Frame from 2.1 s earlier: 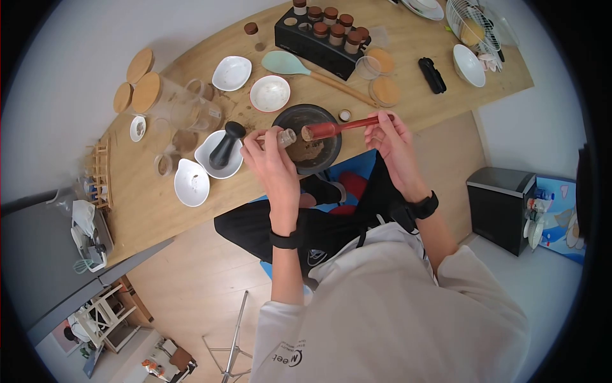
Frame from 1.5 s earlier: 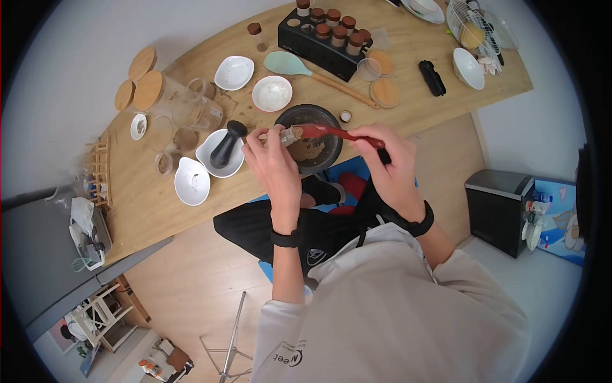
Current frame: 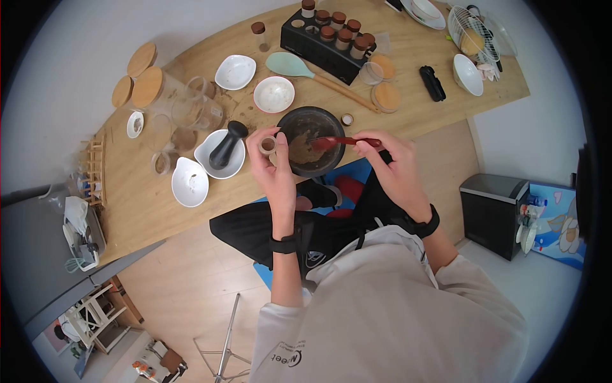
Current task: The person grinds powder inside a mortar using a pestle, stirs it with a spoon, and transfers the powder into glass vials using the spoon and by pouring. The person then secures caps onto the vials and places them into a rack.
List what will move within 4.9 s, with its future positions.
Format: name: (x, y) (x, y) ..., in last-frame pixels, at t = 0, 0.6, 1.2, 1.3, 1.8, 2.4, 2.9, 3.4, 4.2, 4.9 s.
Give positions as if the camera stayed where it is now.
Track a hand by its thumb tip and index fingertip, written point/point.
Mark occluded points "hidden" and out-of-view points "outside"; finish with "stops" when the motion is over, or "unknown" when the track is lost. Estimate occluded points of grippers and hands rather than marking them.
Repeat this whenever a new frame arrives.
red spoon: (344, 141) (328, 125) (330, 132) (342, 134) (347, 127) (342, 144) (353, 136) (332, 132) (328, 133) (350, 127)
open glass vial: (269, 147) (274, 146) (279, 144) (287, 141) (292, 139) (287, 140) (266, 146) (271, 148) (276, 144) (287, 139)
left hand: (279, 135)/(274, 130) (280, 141)/(274, 136) (281, 143)/(279, 135) (283, 143)/(285, 133) (282, 146)/(287, 131) (281, 145)/(283, 130) (278, 135)/(273, 130) (278, 138)/(271, 135) (280, 140)/(276, 136) (281, 143)/(285, 128)
right hand: (361, 146)/(356, 136) (344, 114)/(336, 117) (363, 113)/(350, 121) (377, 119)/(362, 125) (384, 119)/(369, 119) (359, 159)/(358, 145) (377, 142)/(373, 132) (337, 130)/(344, 125) (352, 112)/(341, 121) (390, 115)/(374, 118)

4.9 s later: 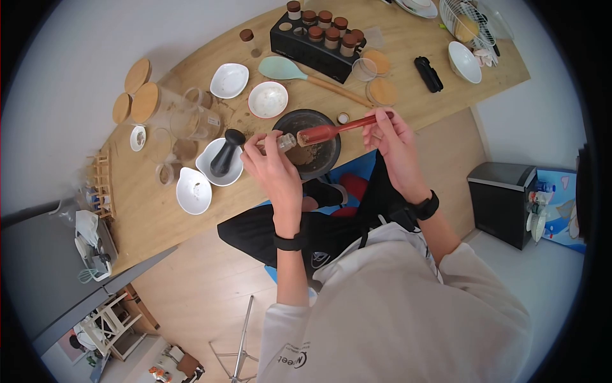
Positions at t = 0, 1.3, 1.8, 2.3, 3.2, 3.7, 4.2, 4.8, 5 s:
red spoon: (342, 127) (336, 135) (342, 136) (340, 138) (357, 128) (350, 129) (348, 131) (344, 127) (344, 127)
open glass vial: (282, 144) (280, 144) (285, 143) (284, 143) (302, 149) (300, 143) (291, 145) stops
left hand: (277, 148)/(279, 133) (276, 148)/(278, 134) (276, 150)/(279, 134) (279, 148)/(280, 133) (312, 143)/(307, 134) (312, 140)/(299, 138) (307, 143)/(295, 141) (309, 140)/(294, 133) (307, 139)/(288, 128)
right hand: (382, 111)/(366, 116) (360, 141)/(352, 132) (364, 143)/(359, 134) (361, 141)/(354, 133) (376, 130)/(373, 124) (367, 131)/(364, 124) (366, 133)/(362, 126) (361, 138)/(357, 127) (362, 139)/(357, 127)

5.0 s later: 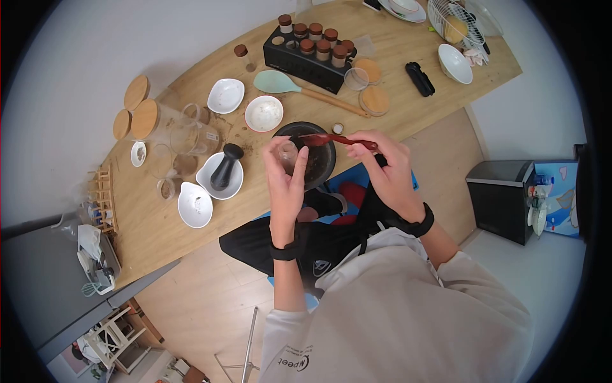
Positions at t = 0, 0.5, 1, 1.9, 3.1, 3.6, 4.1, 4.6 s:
red spoon: (338, 138) (338, 141) (338, 143) (308, 158) (315, 146) (336, 140) (337, 135) (332, 141)
open glass vial: (287, 153) (291, 152) (283, 157) (255, 166) (266, 161) (280, 159) (292, 157) (291, 156)
left hand: (303, 150)/(284, 140) (305, 151)/(289, 137) (301, 148)/(295, 142) (268, 158)/(258, 152) (271, 160)/(261, 149) (280, 166)/(277, 147) (285, 165)/(288, 143) (284, 164)/(286, 143)
right hand: (356, 148)/(351, 137) (355, 150)/(351, 140) (354, 153)/(350, 142) (316, 161)/(311, 152) (334, 120)/(325, 130) (367, 120)/(355, 127) (372, 115)/(359, 120) (356, 137)/(349, 133)

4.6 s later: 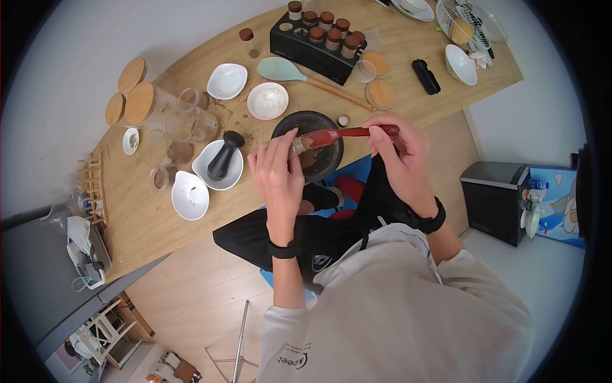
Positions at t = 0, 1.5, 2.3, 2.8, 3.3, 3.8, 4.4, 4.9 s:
red spoon: (346, 132) (314, 143) (322, 135) (337, 133) (347, 129) (348, 136) stops
open glass vial: (297, 146) (260, 156) (264, 154) (269, 156) (294, 148) (295, 145) (291, 145) (259, 161)
left hand: (290, 154)/(293, 133) (271, 149)/(263, 143) (274, 148)/(263, 140) (276, 150)/(267, 138) (290, 151)/(292, 132) (290, 152)/(291, 130) (290, 152)/(289, 130) (275, 145)/(262, 135)
right hand: (372, 129)/(364, 125) (327, 145)/(323, 138) (340, 110)/(331, 120) (369, 116)/(354, 123) (386, 112)/(370, 116) (371, 140)/(365, 133) (373, 144)/(367, 134) (359, 140)/(353, 133)

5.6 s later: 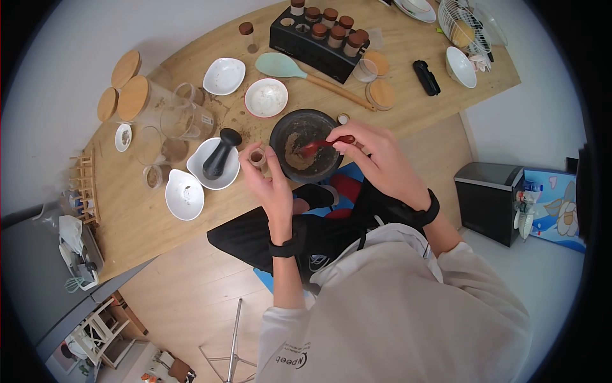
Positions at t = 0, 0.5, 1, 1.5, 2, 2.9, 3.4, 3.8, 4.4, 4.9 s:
red spoon: (326, 144) (325, 134) (323, 139) (326, 139) (355, 126) (361, 133) (339, 128) (327, 133) (317, 130) (322, 132)
open glass vial: (257, 159) (258, 159) (256, 155) (254, 160) (292, 147) (291, 141) (243, 154) (256, 155) (262, 152) (263, 152)
left hand: (267, 150)/(259, 146) (268, 151)/(262, 149) (268, 150)/(256, 143) (268, 157)/(249, 148) (288, 157)/(288, 131) (296, 147)/(289, 124) (260, 145)/(245, 135) (269, 149)/(256, 142) stops
right hand: (339, 146)/(335, 138) (343, 116)/(334, 123) (337, 130)/(331, 131) (353, 120)/(344, 125) (397, 112)/(383, 115) (390, 150)/(385, 137) (354, 136)/(348, 127) (344, 143)/(338, 135) (329, 108)/(323, 116) (342, 105)/(332, 118)

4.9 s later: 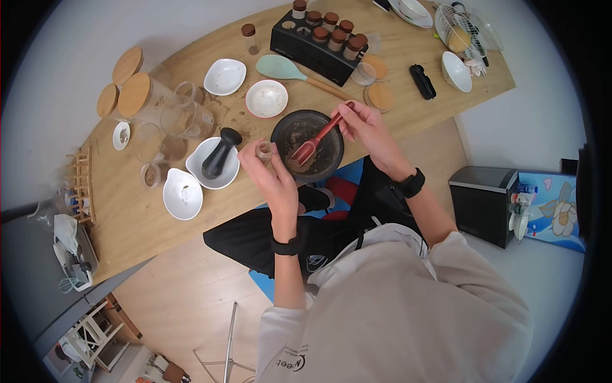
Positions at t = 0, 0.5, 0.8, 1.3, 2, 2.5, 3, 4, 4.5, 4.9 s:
red spoon: (322, 133) (340, 129) (344, 126) (338, 137) (348, 125) (340, 136) (307, 143) (323, 136) (336, 130) (350, 125)
open glass vial: (264, 151) (283, 149) (286, 147) (286, 147) (271, 154) (258, 157) (265, 154) (268, 154) (278, 148) (290, 145)
left hand: (272, 148)/(261, 140) (280, 155)/(280, 137) (280, 153)/(281, 133) (278, 151)/(278, 130) (280, 151)/(274, 135) (269, 147)/(259, 143) (276, 145)/(265, 141) (276, 148)/(267, 141) (278, 148)/(274, 137) (284, 151)/(288, 129)
right hand: (342, 106)/(332, 119) (373, 111)/(359, 117) (384, 110)/(368, 114) (361, 146)/(357, 136) (374, 132)/(368, 121) (345, 137)/(345, 131) (307, 139)/(312, 135) (340, 111)/(332, 120) (369, 112)/(355, 120) (393, 109)/(376, 114)

